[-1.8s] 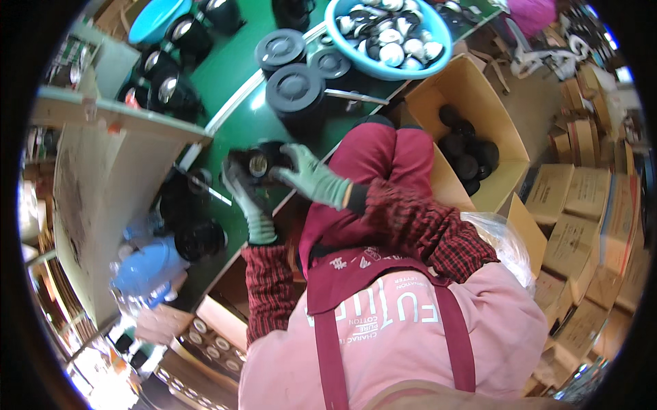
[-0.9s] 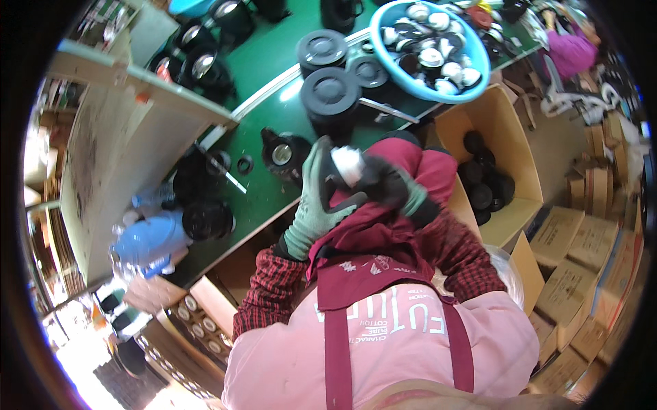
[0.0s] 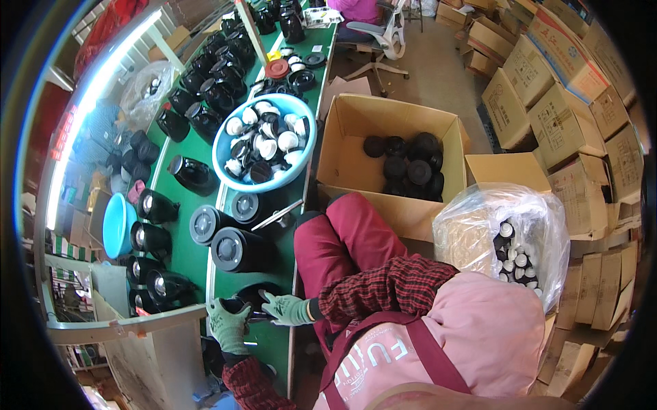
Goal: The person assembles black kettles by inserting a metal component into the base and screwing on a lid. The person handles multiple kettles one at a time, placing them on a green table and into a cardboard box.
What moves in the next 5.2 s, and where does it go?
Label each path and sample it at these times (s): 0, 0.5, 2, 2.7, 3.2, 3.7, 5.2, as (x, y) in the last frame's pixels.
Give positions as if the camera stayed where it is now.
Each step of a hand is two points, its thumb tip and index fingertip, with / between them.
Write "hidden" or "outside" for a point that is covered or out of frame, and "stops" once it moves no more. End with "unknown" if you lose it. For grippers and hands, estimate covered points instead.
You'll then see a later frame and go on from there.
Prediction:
left hand: (250, 310)/(223, 303) (247, 302)/(217, 302) (248, 321)/(219, 286) (249, 316)/(219, 291) (248, 312)/(215, 303) (241, 305)/(220, 298) (264, 331)/(234, 304)

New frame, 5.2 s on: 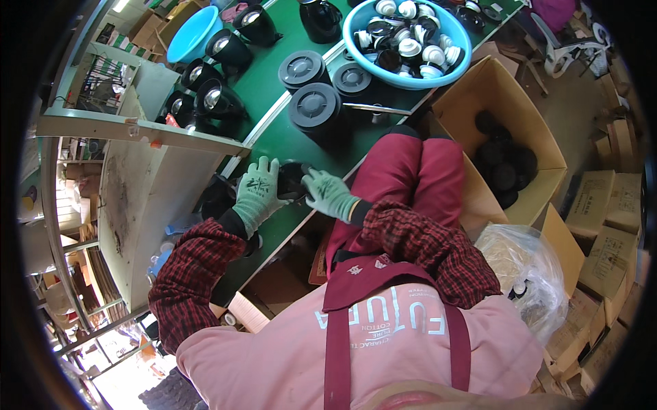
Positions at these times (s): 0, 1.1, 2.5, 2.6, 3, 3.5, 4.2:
black kettle: (292, 180) (270, 60) (280, 46) stops
black kettle: (219, 102) (219, 102) (219, 102) (219, 102) (220, 99) (245, 147) (384, 204)
left hand: (285, 206)/(275, 163) (251, 61)/(265, 38) (151, 244)/(77, 224) (149, 118)/(109, 99) (238, 95)/(227, 90) (225, 179)/(222, 171) (343, 233)/(351, 191)
right hand: (307, 198)/(307, 182) (387, 212)/(386, 201) unknown

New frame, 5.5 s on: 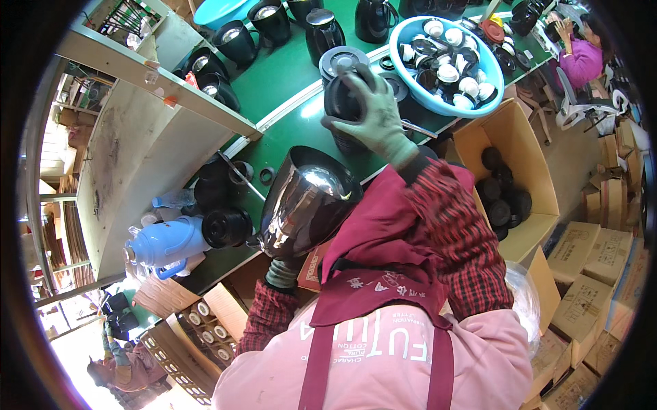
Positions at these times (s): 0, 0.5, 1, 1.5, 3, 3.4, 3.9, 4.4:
black kettle: (305, 202) (351, 207) (362, 213) (382, 220) (378, 210) (393, 217) (393, 213) (443, 208)
round black kettle base cap: (346, 98) (419, 195) (431, 212) (451, 225) (450, 217) (453, 221) (451, 218) hidden
left hand: (302, 228)/(304, 207) (341, 223)/(350, 199) (338, 210)/(343, 188) (355, 226)/(360, 195) (349, 214)/(358, 199) (376, 223)/(375, 186) (369, 207)/(372, 184) (434, 227)/(451, 158)
right hand: (337, 127)/(343, 76) (404, 232)/(417, 165) (440, 200)/(420, 176) (452, 213)/(430, 184) (438, 242)/(452, 196) (460, 207)/(448, 183) (459, 213)/(453, 188) (457, 226)/(465, 199)

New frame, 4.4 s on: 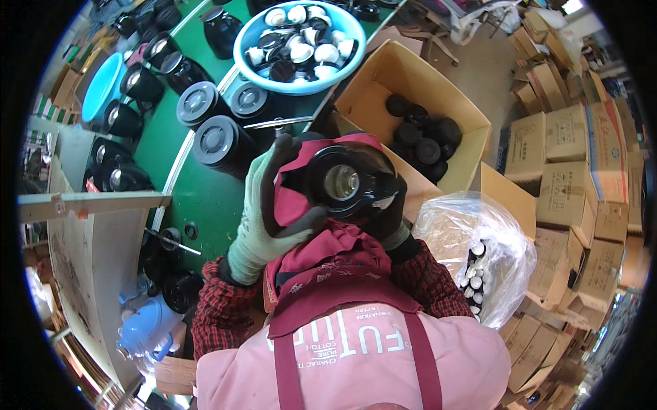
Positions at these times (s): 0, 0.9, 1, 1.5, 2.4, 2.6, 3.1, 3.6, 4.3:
black kettle: (347, 182) (356, 192) (357, 191) (364, 187) (337, 214) stops
metal T-handle wrench: (279, 124) (279, 124) (279, 124) (279, 124) (320, 114) (334, 163) (343, 173) (336, 190) (324, 190)
left hand: (313, 216)/(286, 146) (349, 237)/(318, 178) (337, 228)/(303, 165) (309, 236)/(313, 192) (292, 186)/(284, 151) (319, 164)/(318, 142) (328, 178)/(328, 164) (361, 142)/(372, 125) (315, 191)/(314, 172)
right hand: (360, 196)/(357, 165) (343, 214)/(350, 181) (339, 219)/(353, 182) (381, 177)/(376, 153) (339, 131)/(336, 120) (349, 172)/(340, 154) (350, 184)/(339, 167) (290, 265)/(278, 256) (316, 156)/(324, 158)

